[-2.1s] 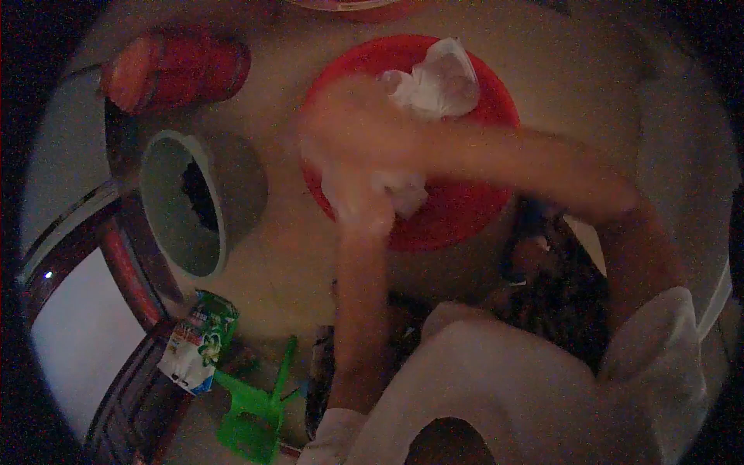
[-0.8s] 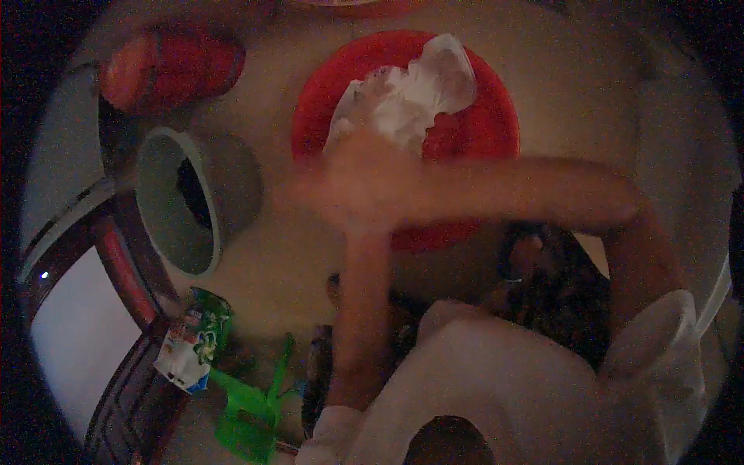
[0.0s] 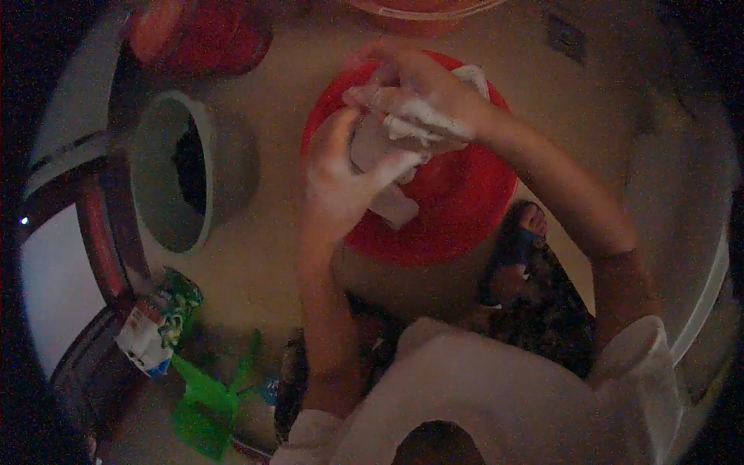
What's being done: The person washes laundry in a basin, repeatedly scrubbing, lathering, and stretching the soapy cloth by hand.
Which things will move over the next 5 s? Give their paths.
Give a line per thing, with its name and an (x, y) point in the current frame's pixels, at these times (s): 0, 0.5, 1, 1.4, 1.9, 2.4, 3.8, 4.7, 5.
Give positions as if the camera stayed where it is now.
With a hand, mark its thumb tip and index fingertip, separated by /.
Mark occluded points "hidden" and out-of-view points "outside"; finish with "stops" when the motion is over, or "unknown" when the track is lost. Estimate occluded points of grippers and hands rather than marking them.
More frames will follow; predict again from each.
white soapy garment: (386, 151) (349, 170) (425, 153) (434, 133) (451, 156) (410, 123) (397, 139) (400, 130) (445, 106)
left hand: (396, 140)/(365, 118) (250, 182)/(253, 160) (393, 145)/(398, 128) (397, 162)/(379, 139) (400, 146)/(384, 135) (335, 127)/(362, 109) (324, 133)/(336, 117) (355, 129)/(357, 108) (377, 112)/(395, 100)
right hand: (355, 90)/(351, 66) (446, 127)/(425, 116) (394, 121)/(383, 105) (350, 156)/(362, 170) (451, 114)/(430, 118) (439, 75)/(416, 64) (426, 91)/(404, 92) (411, 72)/(398, 70) (379, 127)/(369, 114)

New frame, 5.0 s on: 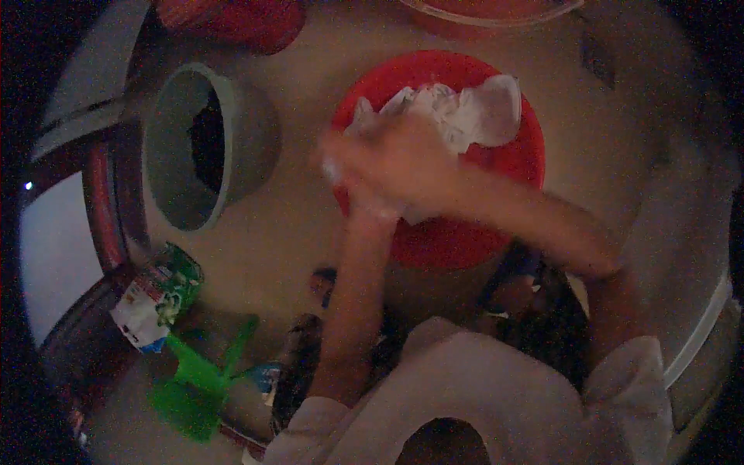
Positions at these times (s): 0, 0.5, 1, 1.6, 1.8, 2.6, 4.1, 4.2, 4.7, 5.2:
white soapy garment: (436, 113) (436, 105) (420, 102) (359, 125) (368, 138) (335, 118) (480, 48) (471, 57) (460, 41) (475, 52)
left hand: (362, 117)/(385, 104) (376, 111)/(391, 103) (365, 114)/(393, 103) (268, 113)/(298, 105) (295, 119)/(299, 105) (269, 137)/(265, 117) (416, 14)/(441, 16) (393, 29)/(422, 32) (464, 60)/(449, 57) (452, 30)/(449, 29)
right hand: (361, 133)/(352, 118) (347, 132)/(342, 113) (347, 136)/(350, 126) (369, 65)/(371, 71) (352, 75)/(355, 76) (374, 136)/(353, 118) (473, 20)/(456, 14) (471, 20)/(449, 15) outside (494, 18)/(463, 10)

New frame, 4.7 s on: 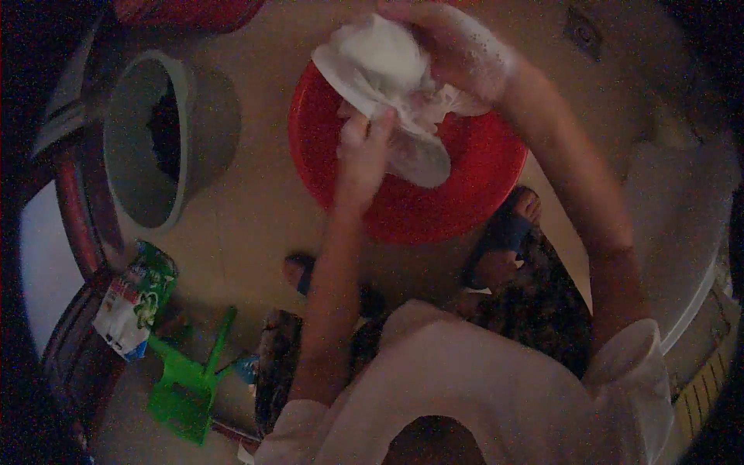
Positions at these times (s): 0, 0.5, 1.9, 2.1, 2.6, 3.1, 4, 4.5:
white soapy garment: (392, 91) (402, 118) (402, 144) (408, 133) (413, 120) (426, 103) (407, 133) (400, 123)
left hand: (398, 113)/(386, 100) (366, 100)/(373, 84) (395, 91)/(421, 111) (367, 75)/(399, 100) (379, 128)/(368, 122) (375, 109)/(387, 104) (374, 98)/(382, 92) (348, 84)/(370, 79)
right hand: outside/(363, 22) (432, 70)/(402, 47) (369, 99)/(375, 66) (396, 82)/(394, 57) (423, 84)/(398, 78) (393, 134)/(392, 116) (381, 172)/(377, 154) (377, 114)/(370, 101)

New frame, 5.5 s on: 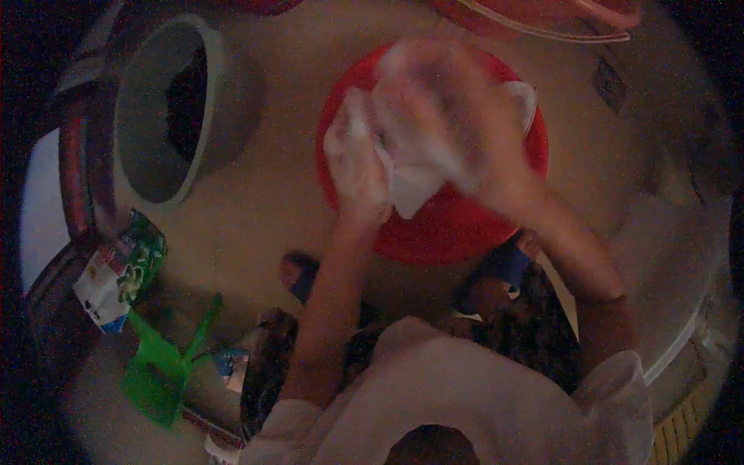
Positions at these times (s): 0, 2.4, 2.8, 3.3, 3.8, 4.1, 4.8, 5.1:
white soapy garment: (413, 169) (389, 84) (361, 151) (327, 148) (320, 138) (358, 109) (366, 139) (345, 125)
right hand: (406, 115)/(403, 79) (324, 122)/(334, 121) (330, 102)/(339, 101) (327, 65)/(352, 72) (360, 141)/(352, 116) (297, 94)/(305, 88) (330, 142)/(333, 132) (348, 87)/(354, 82)

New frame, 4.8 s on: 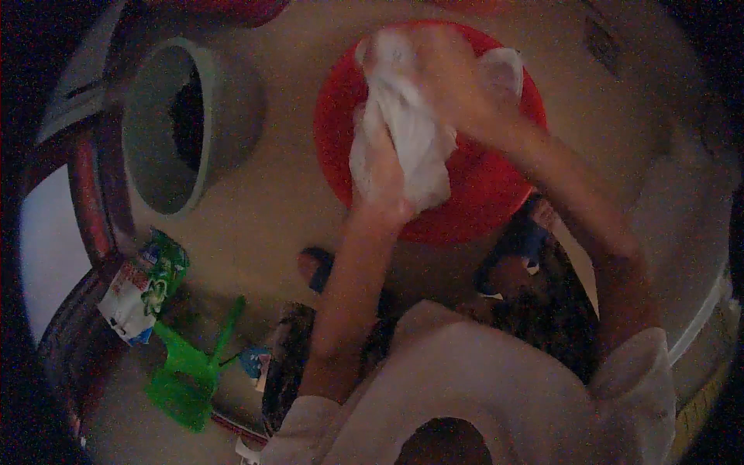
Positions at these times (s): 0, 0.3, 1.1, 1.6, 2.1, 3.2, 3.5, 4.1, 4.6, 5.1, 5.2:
white soapy garment: (413, 134) (390, 119) (376, 134) (374, 123) (332, 140) (332, 131) (391, 110) (325, 162) (389, 128) (321, 143) (329, 140)
left hand: (379, 90)/(403, 85) (324, 90)/(354, 79) (329, 154)/(342, 135) (329, 144)/(343, 123) (263, 136)/(274, 120) (231, 151)/(251, 118) (336, 115)/(355, 103) (192, 176)/(222, 160) (467, 252)/(447, 236) (476, 235)/(467, 217) (444, 191)/(432, 176)
right hand: (373, 135)/(375, 125) (392, 79)/(396, 74) (322, 185)/(314, 174) (323, 167)/(321, 159) (349, 77)/(341, 71) (421, 75)/(399, 75) (333, 141)/(324, 123) (370, 146)/(356, 139) (417, 78)/(411, 59) (405, 21)/(408, 19) (405, 43)/(415, 38)

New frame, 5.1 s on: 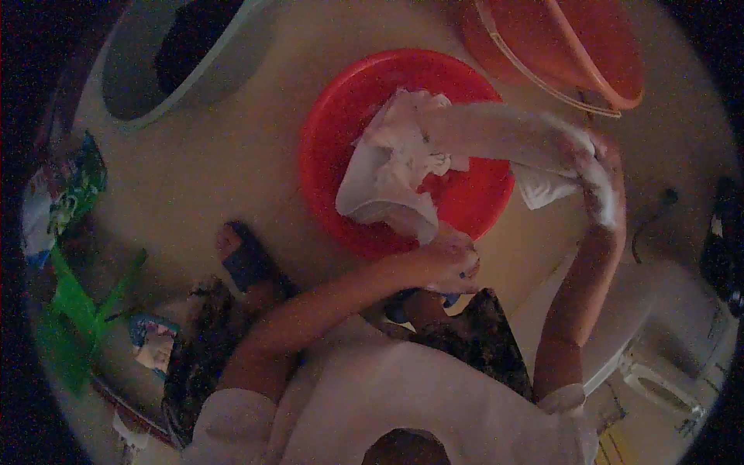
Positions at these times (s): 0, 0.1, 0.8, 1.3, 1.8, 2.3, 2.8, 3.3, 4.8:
white soapy garment: (418, 157) (419, 157) (419, 179) (418, 157) (482, 165) (475, 145) (459, 133) (424, 177) (540, 104)
left hand: (477, 280)/(470, 265) (465, 239)/(456, 223) (385, 163)/(388, 146) (287, 115)/(307, 79) (452, 145)/(457, 118) (463, 158)/(452, 112) (407, 99)/(413, 82) (397, 97)/(413, 96) (552, 112)/(535, 73)
right hand: (568, 155)/(546, 133) (549, 157)/(532, 141) (438, 147)/(430, 132) (556, 167)/(532, 123) (553, 174)/(518, 125) (533, 108)/(507, 98) (524, 117)/(504, 93) (406, 118)/(407, 100) (564, 91)/(549, 80)

